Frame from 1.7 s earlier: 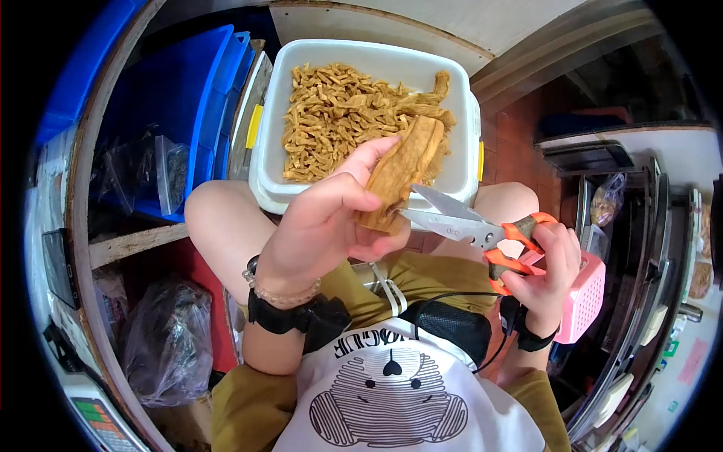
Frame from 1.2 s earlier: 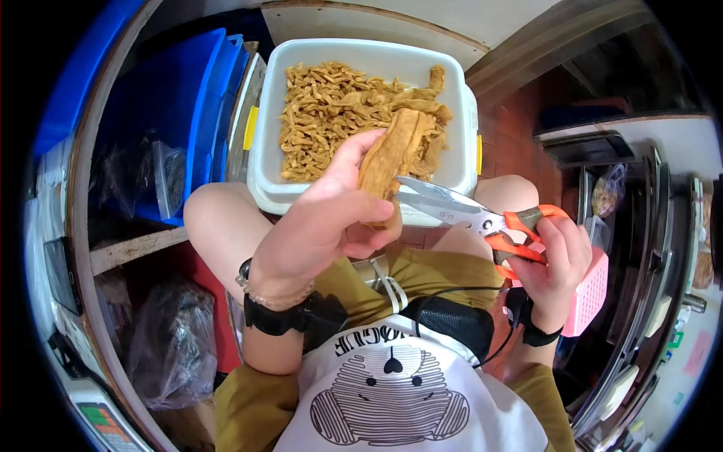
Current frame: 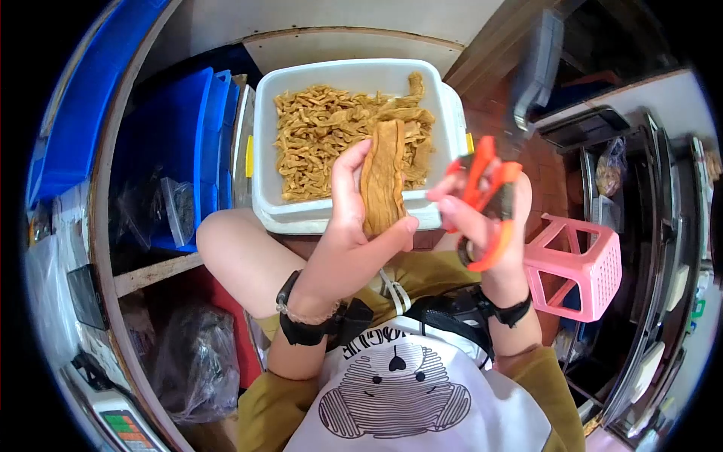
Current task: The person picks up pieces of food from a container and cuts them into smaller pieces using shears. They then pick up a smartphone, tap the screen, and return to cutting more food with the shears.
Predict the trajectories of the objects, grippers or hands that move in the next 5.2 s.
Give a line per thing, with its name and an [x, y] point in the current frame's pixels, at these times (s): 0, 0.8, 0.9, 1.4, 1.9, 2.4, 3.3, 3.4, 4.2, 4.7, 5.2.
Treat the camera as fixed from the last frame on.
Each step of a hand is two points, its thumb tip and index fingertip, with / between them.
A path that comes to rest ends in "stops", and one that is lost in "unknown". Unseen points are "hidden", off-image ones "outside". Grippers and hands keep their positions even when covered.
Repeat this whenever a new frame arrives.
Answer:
orange-handled shears: [506, 153] [491, 166] [471, 170] [481, 169] [495, 132] [486, 131] [387, 210] [385, 206] [367, 200] [361, 202] [374, 203]
flat brown dried food slice: [384, 175] [422, 184] [426, 184] [435, 192] [386, 180] [358, 177] [321, 191] [339, 186] [322, 181] [297, 175] [321, 175]
left hand: [411, 218]/[369, 139] [426, 226]/[416, 159] [428, 223]/[420, 159] [437, 209]/[431, 168] [385, 191]/[385, 161] [364, 182]/[355, 161] [326, 184]/[319, 173] [331, 185]/[325, 172] [318, 179]/[319, 163] [313, 166]/[320, 159] [334, 171]/[336, 171]
right hand: [439, 203]/[460, 173] [453, 205]/[464, 184] [446, 214]/[455, 190] [456, 206]/[470, 194] [487, 149]/[494, 153] [480, 146]/[485, 151] [383, 244]/[405, 212] [379, 239]/[397, 211] [355, 226]/[374, 205] [354, 231]/[384, 221] [359, 222]/[378, 220]

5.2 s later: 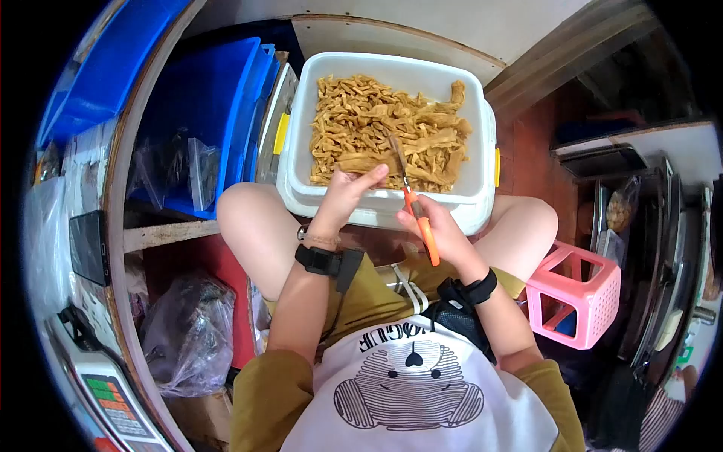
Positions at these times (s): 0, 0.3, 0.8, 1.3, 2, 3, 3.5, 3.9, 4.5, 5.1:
orange-handled shears: [410, 199] [412, 197] [408, 206] [414, 200] [408, 204] [404, 204] [401, 212] [406, 203] stops
flat brown dried food slice: [364, 163] [359, 159] [340, 150] [370, 168] [350, 159] [347, 156] [337, 150] [360, 158] [377, 164] [359, 158]
left hand: [379, 161]/[379, 161] [381, 158]/[382, 164] [341, 143]/[350, 150] [389, 163]/[395, 171] [364, 147]/[371, 158] [356, 150]/[359, 158] [342, 143]/[355, 152] [371, 154]/[382, 163] [394, 163]/[400, 171] [368, 152]/[375, 170]
right hand: [394, 215]/[409, 216] [397, 212]/[416, 217] [399, 224]/[421, 221] [396, 217]/[415, 214] [395, 218]/[418, 233] [393, 220]/[411, 231] [394, 232]/[414, 234] [395, 220]/[408, 214] [398, 208]/[407, 209] [394, 214]/[420, 228]

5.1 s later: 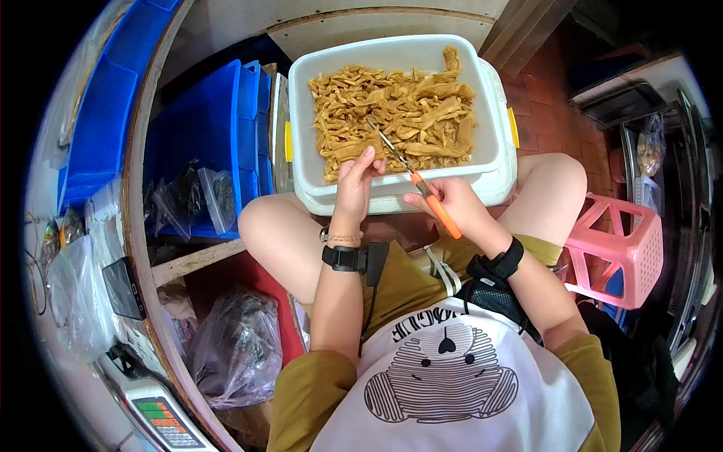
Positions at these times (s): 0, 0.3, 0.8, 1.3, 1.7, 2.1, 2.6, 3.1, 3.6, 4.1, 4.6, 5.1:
orange-handled shears: [417, 181] [417, 191] [418, 185] [418, 184] [416, 183] [428, 177] [418, 186] [418, 191] [416, 185] [419, 182] [446, 152] [434, 164]
flat brown dried food slice: [357, 150] [340, 145] [368, 152] [378, 154] [360, 152] [357, 152] [362, 149] [374, 157] [361, 151] [359, 149] [416, 180] [379, 143]
left hand: [364, 142]/[377, 158] [336, 141]/[358, 144] [377, 142]/[393, 162] [391, 148]/[402, 170] [375, 143]/[381, 169] [363, 143]/[372, 161] [372, 146]/[384, 164] [389, 153]/[386, 178] [371, 149]/[366, 173] [366, 146]/[372, 166] [426, 186]/[432, 186] [372, 144]/[375, 138]
right hand: [406, 198]/[437, 207] [407, 211]/[428, 196] [405, 205]/[426, 191] [403, 199]/[423, 192] [404, 204]/[436, 211] [414, 196]/[442, 201] [407, 209]/[425, 198] [401, 213]/[423, 190] [403, 204]/[437, 212] [407, 203]/[427, 201] [433, 173]/[434, 167] [427, 180]/[447, 174]

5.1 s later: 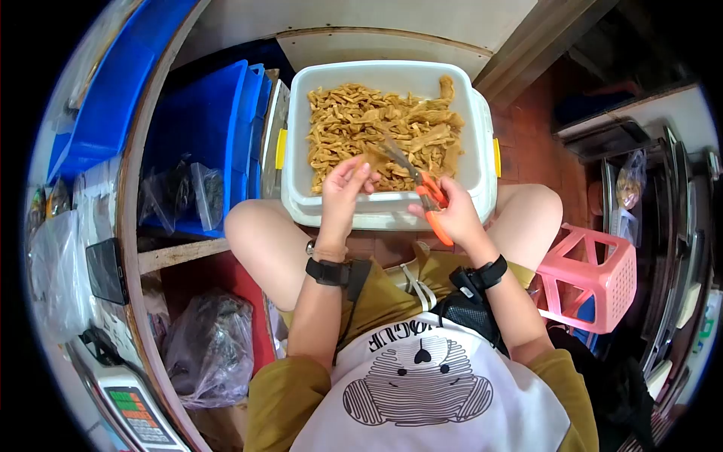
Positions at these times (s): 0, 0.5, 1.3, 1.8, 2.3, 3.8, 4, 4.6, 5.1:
orange-handled shears: [420, 185] [409, 193] [407, 200] [406, 203] [405, 205] [406, 204] [407, 200] [400, 203] [408, 203]
flat brown dried food slice: [372, 160] [365, 161] [361, 173] [360, 167] [371, 174] [374, 173] [351, 163] [355, 169] [376, 173]
left hand: [365, 161]/[368, 156] [360, 164]/[362, 162] [371, 172]/[373, 168] [356, 166]/[354, 162] [376, 178]/[370, 177] [378, 176]/[373, 178] [350, 162]/[350, 162] [353, 166]/[351, 164] [377, 171]/[370, 172]
right hand: [413, 200]/[431, 196] [399, 220]/[425, 206] [401, 217]/[427, 222] [399, 227]/[424, 208] [390, 225]/[415, 216] [391, 224]/[414, 212] [399, 220]/[427, 221] [393, 229]/[421, 215] [391, 223]/[419, 217]

